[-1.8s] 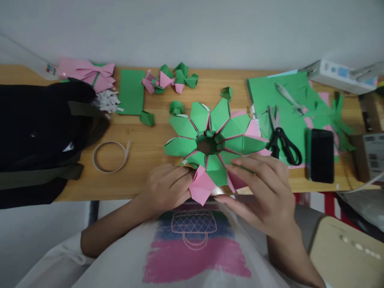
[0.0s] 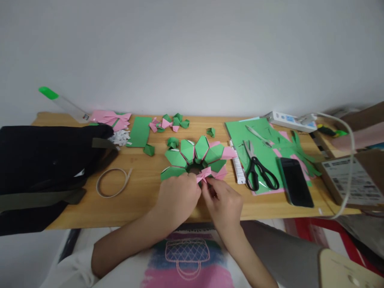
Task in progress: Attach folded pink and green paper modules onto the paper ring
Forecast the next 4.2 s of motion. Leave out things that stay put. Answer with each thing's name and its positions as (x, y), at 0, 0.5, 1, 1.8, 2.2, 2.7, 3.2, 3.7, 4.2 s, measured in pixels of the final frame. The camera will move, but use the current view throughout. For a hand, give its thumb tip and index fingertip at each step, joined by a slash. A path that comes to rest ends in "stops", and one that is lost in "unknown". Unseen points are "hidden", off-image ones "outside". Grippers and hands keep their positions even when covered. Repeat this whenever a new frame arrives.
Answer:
green and pink paper ring: (194, 162) (196, 146) (198, 148) (194, 165) (194, 164) (195, 160) (199, 154) stops
folded pink paper module: (204, 174) (213, 158) (223, 167) (230, 163) (230, 164) (229, 168) (232, 168) (215, 158) (208, 155)
left hand: (191, 181)/(189, 188) (211, 181)/(204, 182) (168, 163)/(169, 164) (162, 176)/(164, 177) (174, 176)/(172, 167) (181, 164)/(183, 156) (230, 166)/(226, 168) (216, 163)/(210, 163) (206, 161)/(204, 161)
right hand: (206, 181)/(203, 182) (218, 151)/(216, 156) (216, 171)/(222, 160) (220, 168)/(222, 166) (220, 167)/(225, 181) (221, 174)/(218, 170) (224, 175)/(221, 170) (218, 169)/(219, 162) (218, 164)/(214, 163)

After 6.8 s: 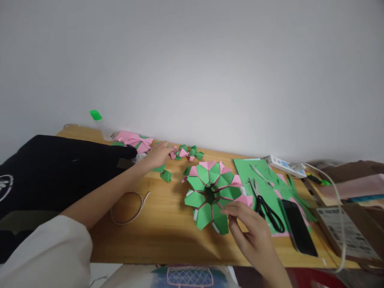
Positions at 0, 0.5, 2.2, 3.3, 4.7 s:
folded pink paper module: (245, 200) (245, 202) (241, 210) stops
folded pink paper module: (172, 151) (178, 187) (174, 225) stops
left hand: (177, 155)/(177, 148) (176, 185)/(176, 185) (168, 224)/(168, 227) (225, 220)/(220, 226) (227, 218)/(228, 220)
right hand: (233, 216)/(223, 215) (223, 210)/(215, 207) (233, 232)/(230, 224) (232, 218)/(229, 225) (232, 224)/(232, 222)

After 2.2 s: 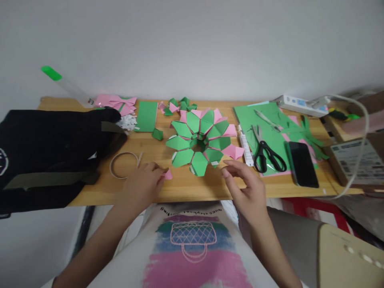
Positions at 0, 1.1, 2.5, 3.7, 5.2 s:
left hand: (162, 174)/(164, 178) (215, 164)/(211, 170) (217, 161)/(219, 164) (217, 167)/(221, 166) (178, 150)/(178, 154)
right hand: (224, 174)/(221, 167) (222, 161)/(219, 167) (223, 167)/(223, 165) (224, 165)/(222, 166) (226, 165)/(225, 166)

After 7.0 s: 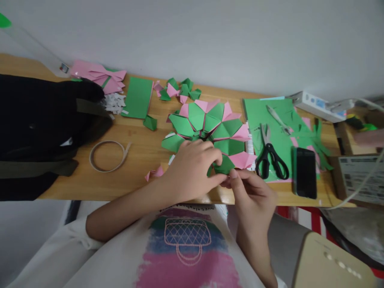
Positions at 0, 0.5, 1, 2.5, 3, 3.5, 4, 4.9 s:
folded pink paper module: (243, 160) (243, 160) (243, 160) (243, 160) (243, 160) (243, 160) (243, 160) (239, 137)
folded pink paper module: (155, 173) (156, 171) (158, 170) (184, 191) (188, 185) (187, 192) (194, 202) (183, 182)
left hand: (223, 174)/(218, 167) (212, 162)/(212, 159) (157, 176)/(157, 173) (176, 194)/(182, 179) (190, 193)/(178, 179) (194, 193)/(184, 187) (194, 192)/(203, 197) (188, 180)/(193, 180)
right hand: (229, 174)/(227, 178) (232, 175)/(229, 179) (243, 180)/(229, 181) (203, 203)/(201, 198) (189, 178)/(193, 172) (191, 187)/(191, 184) (236, 189)/(233, 179) (209, 169)/(211, 168)

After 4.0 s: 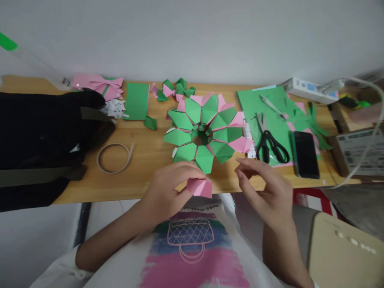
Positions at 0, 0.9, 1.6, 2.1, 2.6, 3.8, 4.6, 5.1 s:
green and pink paper ring: (203, 134) (197, 128) (199, 128) (201, 127) (201, 128) (190, 123) (195, 122) (197, 120)
folded pink paper module: (241, 145) (235, 123) (235, 125) (236, 125) (236, 125) (225, 113) (232, 115) (233, 111)
folded pink paper module: (200, 187) (188, 168) (193, 163) (196, 162) (201, 163) (180, 155) (189, 153) (193, 158)
left hand: (199, 178)/(208, 182) (191, 167)/(196, 166) (193, 161)/(201, 157) (195, 161)/(204, 157) (204, 165)/(207, 156) (181, 157)/(186, 146) (188, 158)/(194, 146) (202, 162)/(199, 146)
right hand: (238, 173)/(233, 162) (210, 156)/(212, 154) (214, 157)/(212, 155) (213, 156)/(211, 155) (214, 158)/(211, 156) (193, 153)/(191, 152) (198, 155)/(194, 153) (202, 151)/(197, 150)

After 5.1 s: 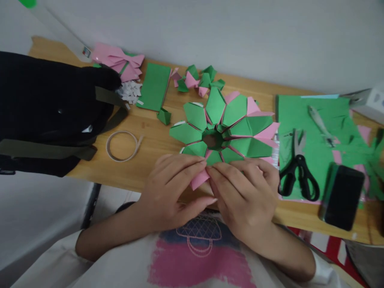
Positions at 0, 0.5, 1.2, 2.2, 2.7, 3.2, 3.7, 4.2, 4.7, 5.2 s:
green and pink paper ring: (216, 134) (213, 140) (221, 158) (221, 172) stops
folded pink paper module: (268, 134) (270, 134) (275, 163) (267, 189) stops
folded pink paper module: (200, 179) (209, 181) (220, 186) (233, 203) stops
roll of double-sided tape: (122, 146) (122, 146) (122, 146) (123, 144) (141, 179) (130, 186) (128, 191) (117, 246) hidden hidden
black-handled scissors: (299, 164) (299, 164) (299, 164) (299, 164) (294, 163) (335, 185) outside hidden hidden (357, 273)
left hand: (209, 188)/(210, 169) (206, 169)/(207, 174) (209, 178)/(209, 178) (136, 147)/(142, 142) (126, 174)/(134, 158) (141, 170)/(140, 164) (140, 168)/(145, 155) unknown
right hand: (213, 174)/(207, 170) (215, 175)/(211, 171) (221, 185)/(216, 180) (262, 245)/(256, 229) (291, 179)/(301, 175) unknown

